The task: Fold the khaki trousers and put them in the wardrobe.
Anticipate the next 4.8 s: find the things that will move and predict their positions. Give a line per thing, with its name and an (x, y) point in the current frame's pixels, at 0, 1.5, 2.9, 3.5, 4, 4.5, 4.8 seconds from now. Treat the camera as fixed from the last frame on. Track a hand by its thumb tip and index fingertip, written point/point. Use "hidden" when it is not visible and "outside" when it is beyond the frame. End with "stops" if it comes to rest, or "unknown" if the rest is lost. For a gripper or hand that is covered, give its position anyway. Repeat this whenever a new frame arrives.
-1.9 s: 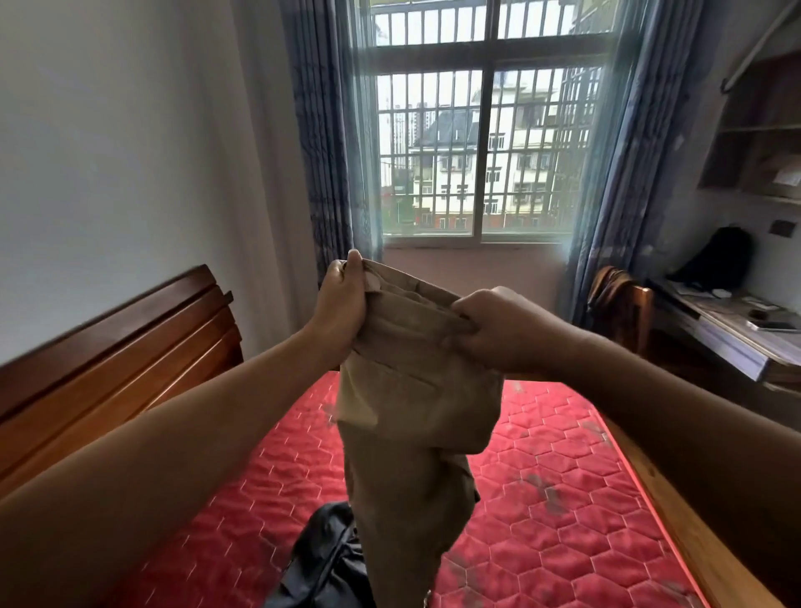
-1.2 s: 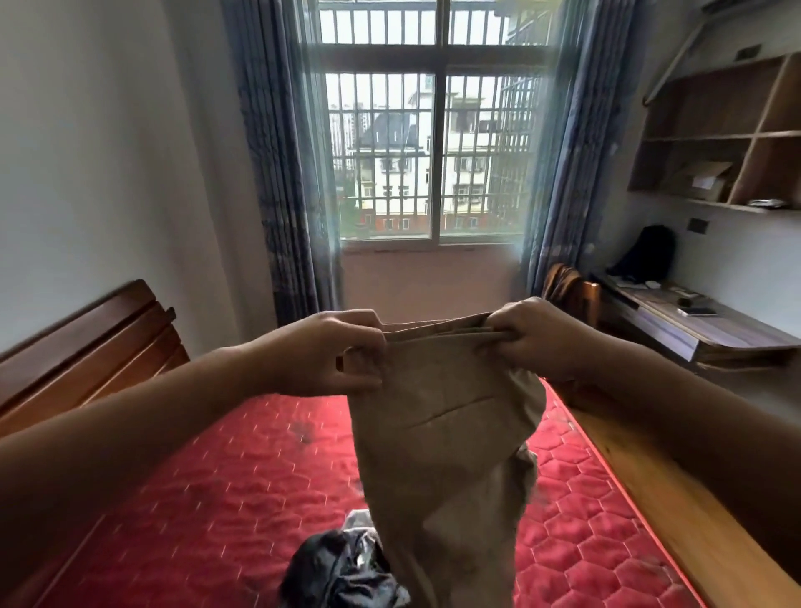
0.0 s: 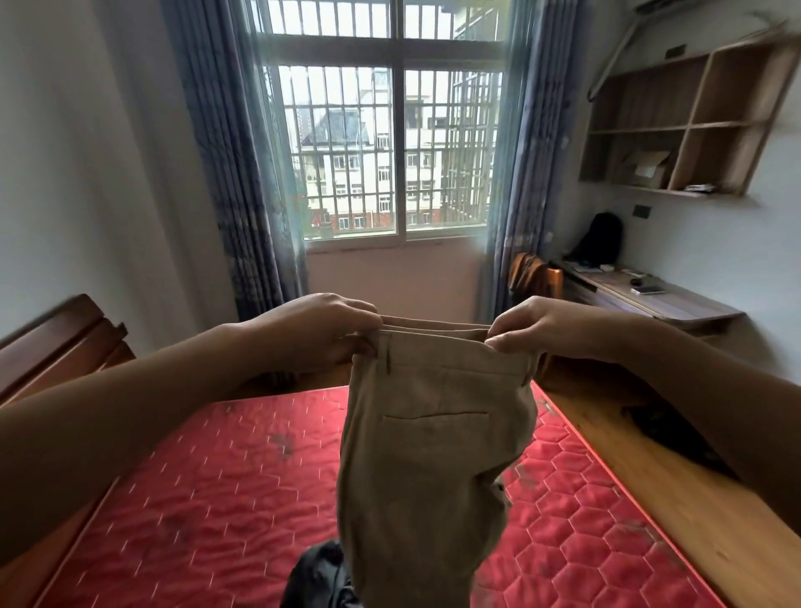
khaki trousers: (432, 461) (441, 452) (585, 398) (599, 405) (631, 404) (587, 413) (585, 413)
left hand: (371, 346)/(380, 343) (371, 310)/(379, 285) (548, 268)/(552, 266) (577, 274)/(618, 261) (645, 272)/(637, 268) (605, 264)/(620, 264) (610, 272)/(610, 267)
right hand: (487, 345)/(486, 357) (488, 327)/(493, 300) (586, 390)/(564, 411) (628, 373)/(614, 360) (641, 400)/(631, 383) (621, 438)/(619, 447) (626, 441)/(599, 429)

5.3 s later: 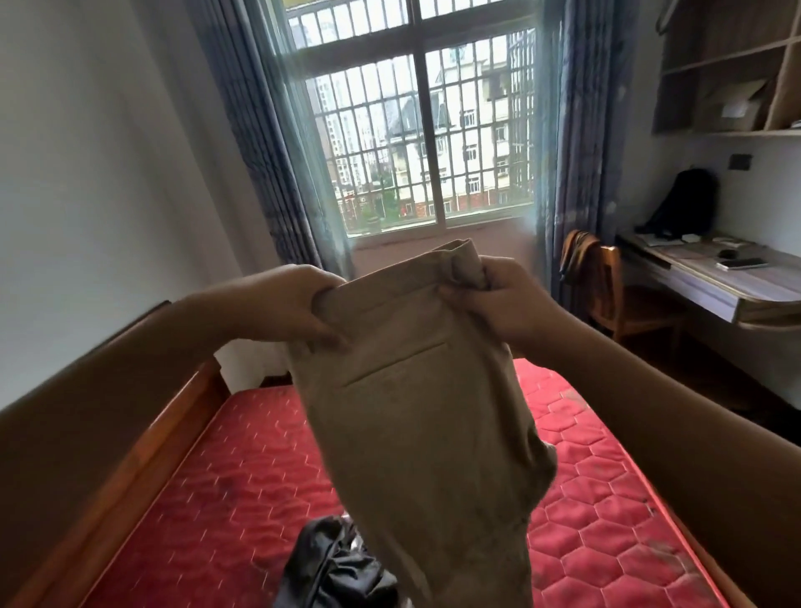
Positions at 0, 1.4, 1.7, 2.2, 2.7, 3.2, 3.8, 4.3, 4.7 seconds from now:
khaki trousers: (425, 426) outside outside (519, 542) (506, 556) (492, 479) (518, 579) stops
left hand: (358, 347)/(360, 322) (37, 547)/(80, 440) (321, 461)/(324, 411) (460, 466)/(452, 456) (455, 498)/(460, 491) (450, 396)/(451, 390) (491, 541)/(483, 518) (490, 551)/(484, 529) outside
right hand: (439, 294)/(444, 298) outside/(527, 533) (567, 482)/(555, 429) (552, 464)/(554, 457) (541, 502)/(532, 496) (502, 398)/(499, 394) (494, 550)/(497, 524) (495, 553)/(499, 528) outside/(520, 600)

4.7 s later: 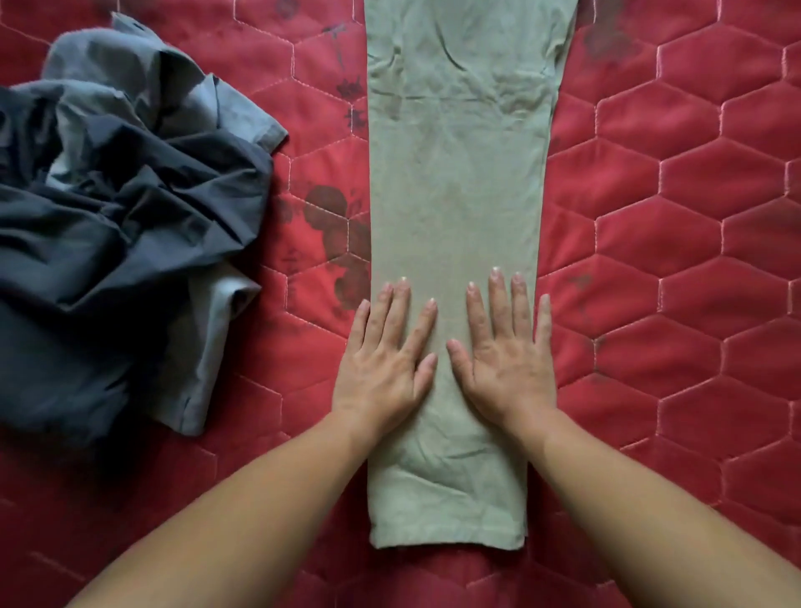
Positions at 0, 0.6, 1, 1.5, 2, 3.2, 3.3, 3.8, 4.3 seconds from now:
khaki trousers: (457, 201) (457, 201) (456, 242) (455, 286) (456, 305) (457, 309) (457, 309) (488, 228) (483, 110)
left hand: (429, 355)/(424, 302) (380, 506)/(384, 449) (378, 537)/(395, 509) (385, 540)/(395, 518) (375, 413)/(373, 371) (389, 596)/(403, 545) outside/(387, 558) (369, 553)/(380, 555) (384, 326)/(388, 321)
right hand: (455, 342)/(478, 287) (473, 513)/(493, 461) (518, 520)/(501, 520) (501, 533)/(493, 520) (516, 407)/(533, 372) (519, 598)/(521, 569) outside/(529, 580) (559, 542)/(551, 593) (545, 317)/(547, 319)

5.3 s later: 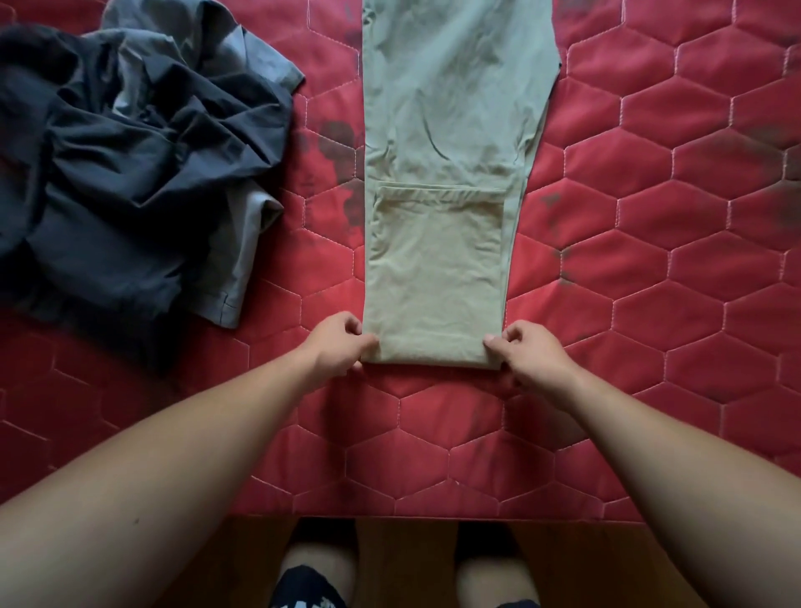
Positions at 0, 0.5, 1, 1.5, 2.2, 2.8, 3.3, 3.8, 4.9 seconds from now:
khaki trousers: (448, 169) (445, 214) (448, 216) (448, 212) (447, 146) (451, 145) (447, 219) (447, 229) (450, 260)
left hand: (374, 341)/(366, 336) (375, 400)/(373, 394) (381, 287)/(364, 258) (384, 276)/(387, 253) outside (398, 305)/(386, 292) (373, 398)/(371, 378) (379, 412)/(366, 350) (427, 190)/(425, 145)
right hand: (484, 337)/(500, 347) (484, 408)/(496, 414) (489, 294)/(506, 277) (485, 276)/(488, 254) outside (480, 316)/(492, 303) (475, 413)/(477, 410) (470, 407)/(497, 370) (447, 190)/(463, 139)

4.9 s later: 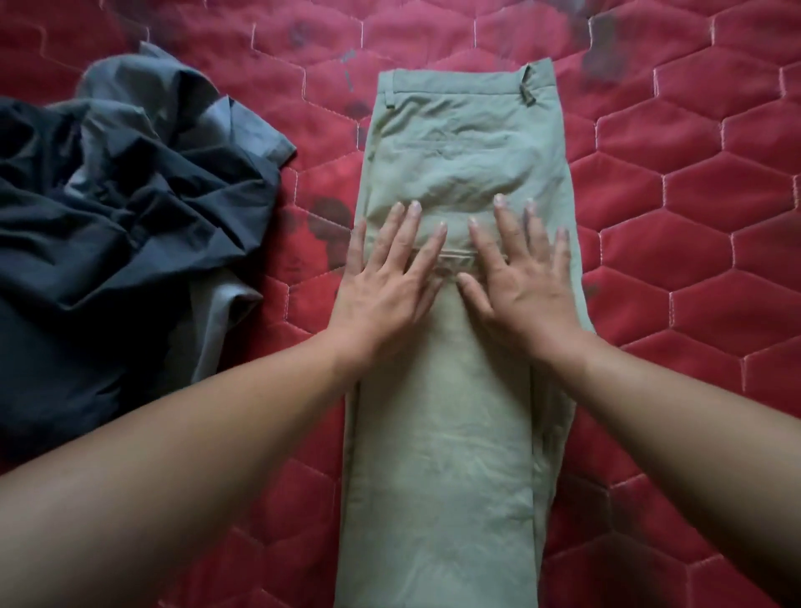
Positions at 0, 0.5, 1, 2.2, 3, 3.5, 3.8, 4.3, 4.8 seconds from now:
khaki trousers: (457, 345) (457, 345) (457, 345) (457, 320) (462, 278) stops
left hand: (435, 280)/(433, 228) (450, 172)/(442, 123) (449, 150)/(438, 103) (385, 120)/(391, 105) (425, 116)/(426, 60) (435, 227)/(424, 176) (415, 342)/(410, 287) (410, 423)/(416, 368) (400, 316)/(380, 259)
right hand: (460, 278)/(477, 220) (468, 178)/(493, 126) (459, 156)/(487, 106) (527, 125)/(526, 118) (475, 136)/(486, 85) (451, 229)/(476, 177) (450, 351)/(470, 291) (452, 447)/(456, 383) (513, 330)/(542, 280)

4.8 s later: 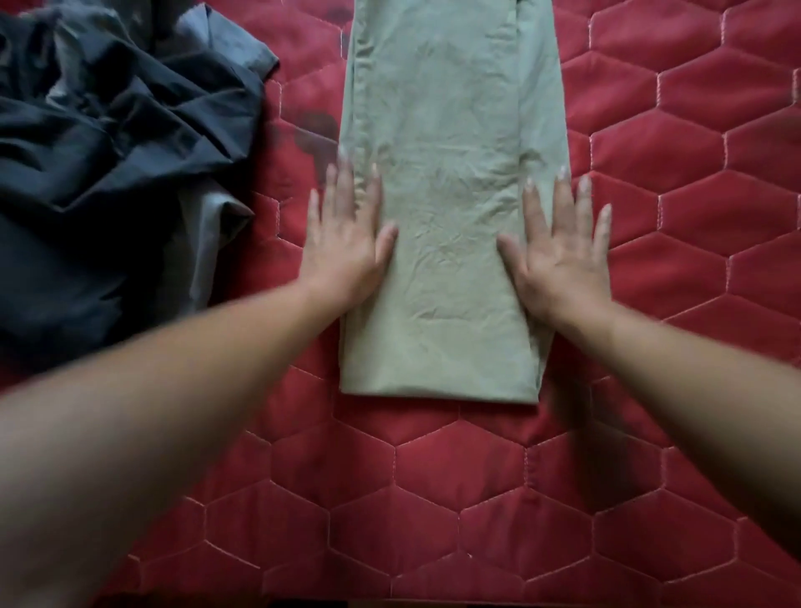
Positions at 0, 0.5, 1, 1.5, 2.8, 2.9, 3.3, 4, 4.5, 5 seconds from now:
left hand: (391, 228)/(370, 171) (365, 376)/(359, 319) (350, 371)/(361, 338) (409, 263)/(396, 196) (412, 266)/(402, 199) (412, 265)/(402, 197) stops
right hand: (503, 238)/(532, 188) (513, 390)/(533, 337) (531, 369)/(534, 372) (565, 237)/(588, 225) (569, 229)/(577, 209) (577, 221)/(578, 210) (593, 236)/(568, 230) (550, 208)/(555, 221) (597, 202)/(598, 179) (493, 239)/(522, 169)

